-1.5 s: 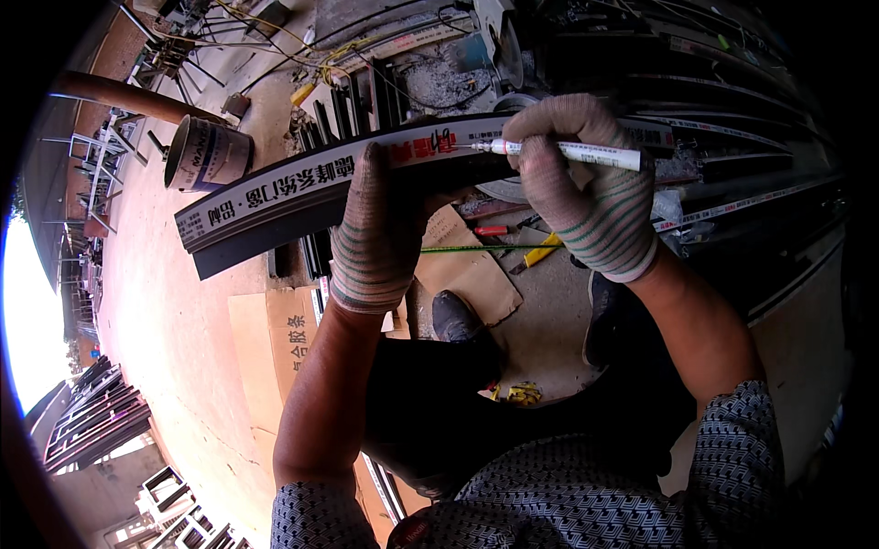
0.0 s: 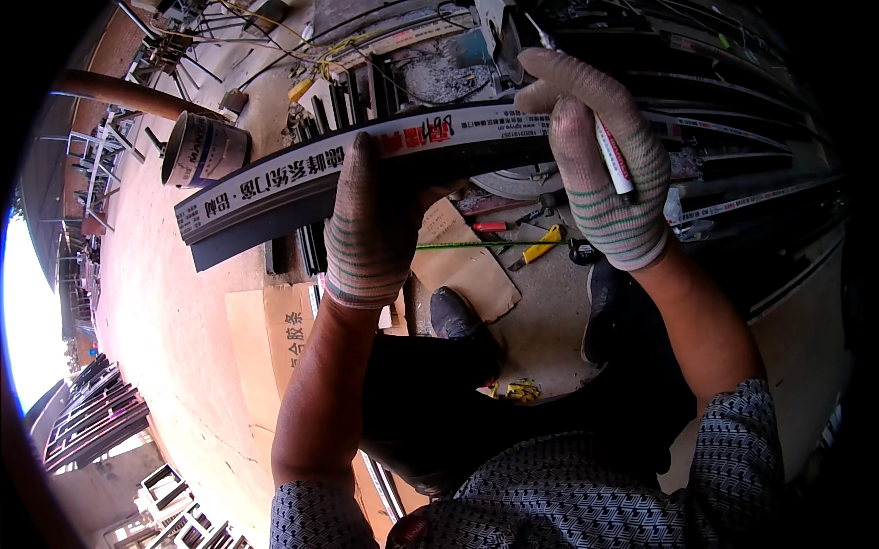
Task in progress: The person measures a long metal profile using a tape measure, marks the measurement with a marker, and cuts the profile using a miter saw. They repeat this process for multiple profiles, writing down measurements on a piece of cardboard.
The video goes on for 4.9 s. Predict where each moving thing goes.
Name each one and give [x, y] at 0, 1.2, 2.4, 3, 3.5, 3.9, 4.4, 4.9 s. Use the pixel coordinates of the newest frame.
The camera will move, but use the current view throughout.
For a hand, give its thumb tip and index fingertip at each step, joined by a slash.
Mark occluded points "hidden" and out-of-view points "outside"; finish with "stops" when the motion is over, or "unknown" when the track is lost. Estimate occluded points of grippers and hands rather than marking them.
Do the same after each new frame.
short black metal profile with white label film: [423, 143] [430, 165] [448, 142] [448, 140] [442, 139] stops
white marker pen: [593, 121] [593, 134] [550, 165] [557, 162] [556, 169] [556, 158] [558, 163] [562, 151]
left hand: [360, 139]/[420, 127] [331, 144]/[409, 145] [415, 150]/[385, 120] [412, 151]/[383, 124] [357, 136]/[408, 129] [355, 136]/[399, 130] stops
right hand: [549, 126]/[528, 78] [556, 160]/[548, 127] [512, 160]/[508, 143] [522, 153]/[515, 142] [519, 161]/[511, 150] [522, 148]/[514, 137] [523, 153]/[515, 143] [529, 140]/[518, 132]

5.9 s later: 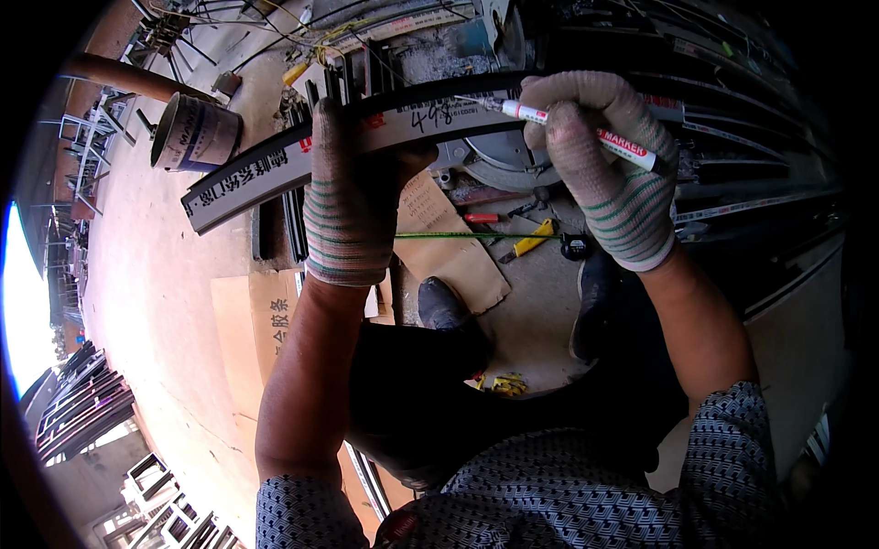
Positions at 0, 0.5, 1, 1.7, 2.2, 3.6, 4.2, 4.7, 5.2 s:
short black metal profile with white label film: [426, 115] [248, 141] [263, 208] [277, 256] [279, 263] [293, 255] [340, 242] [357, 270] [326, 339]
white marker pen: [574, 129] [541, 173] [490, 211] [470, 192] [465, 190] [470, 197] [476, 197] [483, 204] [496, 222]
left hand: [350, 118]/[385, 113] [190, 173]/[232, 148] [141, 269]/[159, 236] [249, 304]/[268, 295] [261, 312]/[273, 304] [263, 298]/[284, 290] [293, 289]/[312, 281] [317, 309]/[333, 301] [312, 403]/[325, 394]
right hand: [552, 124]/[536, 106] [527, 167]/[515, 155] [480, 210]/[480, 208] [461, 193]/[460, 190] [455, 191]/[455, 188] [459, 200]/[455, 194] [466, 197]/[467, 190] [474, 202]/[473, 193] [486, 220]/[483, 215]

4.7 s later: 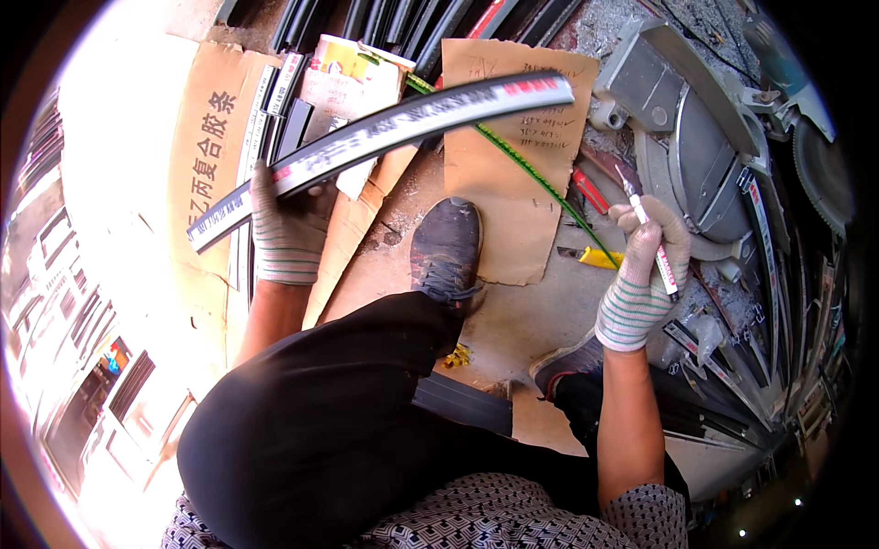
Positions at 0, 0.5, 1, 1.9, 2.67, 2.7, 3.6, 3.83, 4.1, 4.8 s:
short black metal profile with white label film: [368, 137] [259, 182] [251, 173] [262, 179] stops
white marker pen: [651, 239] [629, 252] [612, 254] [543, 249] [510, 257] [510, 256] [504, 250] [510, 253] [548, 271] [563, 293]
left hand: [261, 163]/[295, 153] [209, 263]/[230, 256] [226, 265]/[256, 253] [430, 205]/[426, 247] [467, 240]/[457, 277] [468, 241]/[459, 276] [477, 254]/[489, 232] [479, 253]/[492, 236] [462, 246]/[470, 248] [457, 244]/[464, 248]
right hand: [647, 227]/[646, 202] [620, 239]/[617, 219] [602, 242]/[607, 224] [538, 231]/[524, 237] [494, 243]/[480, 254] [494, 243]/[480, 254] [492, 234]/[480, 264] [508, 240]/[496, 269] [553, 255]/[543, 279] [560, 282]/[553, 302]

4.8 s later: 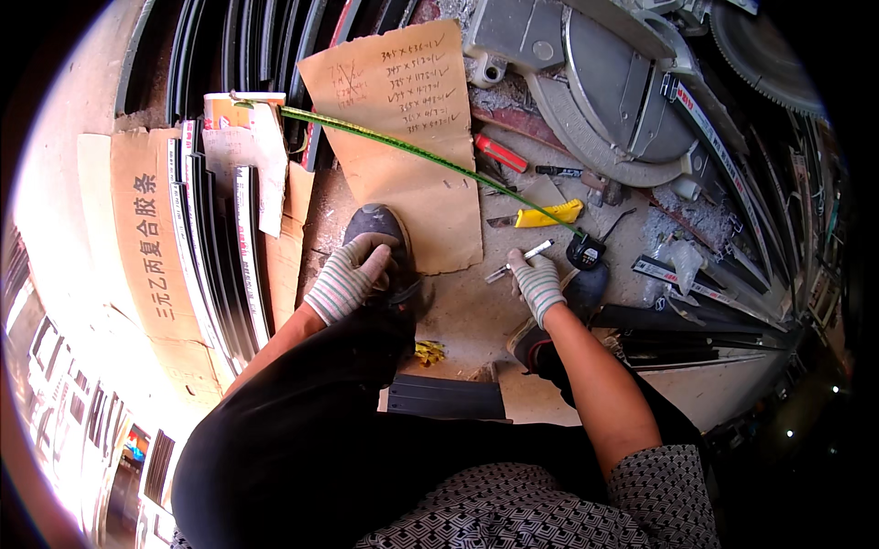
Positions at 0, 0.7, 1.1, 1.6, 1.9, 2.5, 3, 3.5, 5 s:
right hand: [511, 251]/[510, 273] [579, 284]/[591, 292] [576, 282]/[592, 286] unknown

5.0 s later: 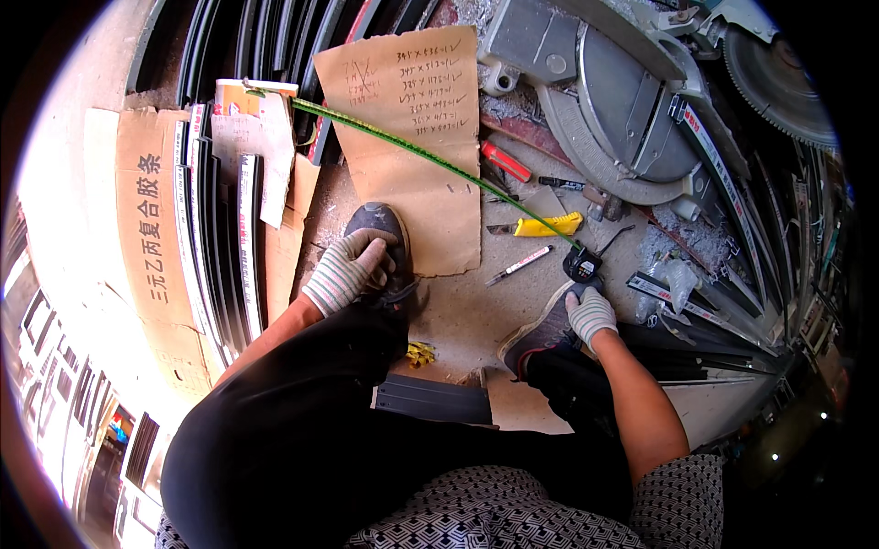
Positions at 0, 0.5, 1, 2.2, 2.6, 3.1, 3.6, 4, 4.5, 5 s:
long black metal profile with white label film: [729, 184] [729, 184] [729, 184] [729, 184] [763, 235] [755, 223] [717, 229] [634, 235] [600, 240] [595, 234]
left hand: [381, 241]/[394, 244] [380, 241]/[393, 245] [381, 241]/[394, 244] [374, 237]/[388, 242] [354, 218]/[366, 224] [343, 214]/[353, 217] [419, 166]/[443, 178] [412, 145]/[458, 169] stops
right hand: [570, 294]/[585, 299] [570, 294]/[586, 298] [570, 294]/[585, 301] [615, 267]/[621, 277] [712, 203]/[736, 186] [713, 195]/[723, 174] [678, 223]/[689, 192] [627, 227]/[636, 186] unknown

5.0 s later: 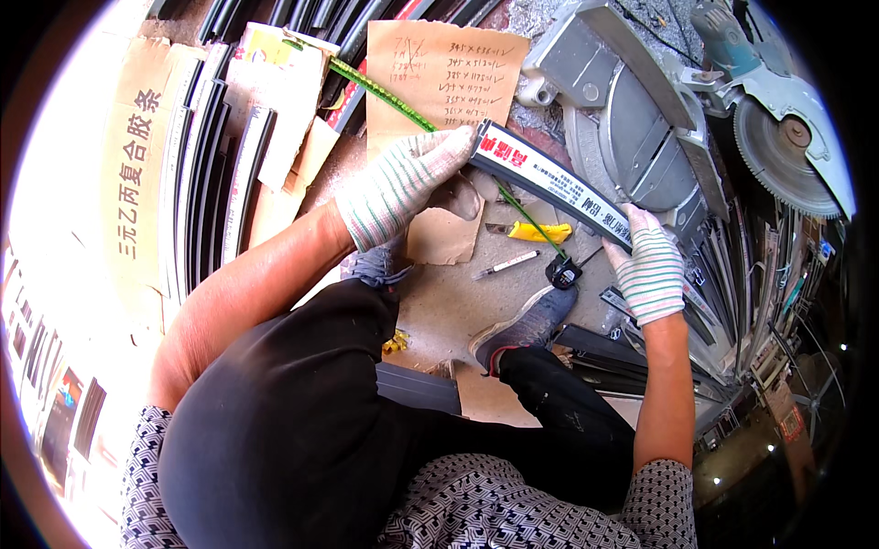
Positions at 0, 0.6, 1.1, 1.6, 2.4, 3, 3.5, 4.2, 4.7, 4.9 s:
long black metal profile with white label film: [643, 247] [683, 237] [669, 169] [653, 146] [598, 104] [601, 106] [608, 106] stops
black tape measure with green blade: [563, 272] [563, 272] [563, 272] [563, 272] [558, 269] [573, 276] [620, 261] [608, 258] [611, 254] [615, 253]
left hand: [467, 131]/[494, 166] [492, 102]/[484, 133] outside outside outside outside outside stops
right hand: [615, 242]/[626, 206] [609, 220]/[627, 190] [622, 172]/[642, 143] [623, 149]/[644, 123] [542, 275]/[577, 253] [557, 283]/[584, 254] [607, 263]/[630, 231] [595, 262]/[616, 228] [597, 260]/[620, 224] [602, 256]/[625, 221]

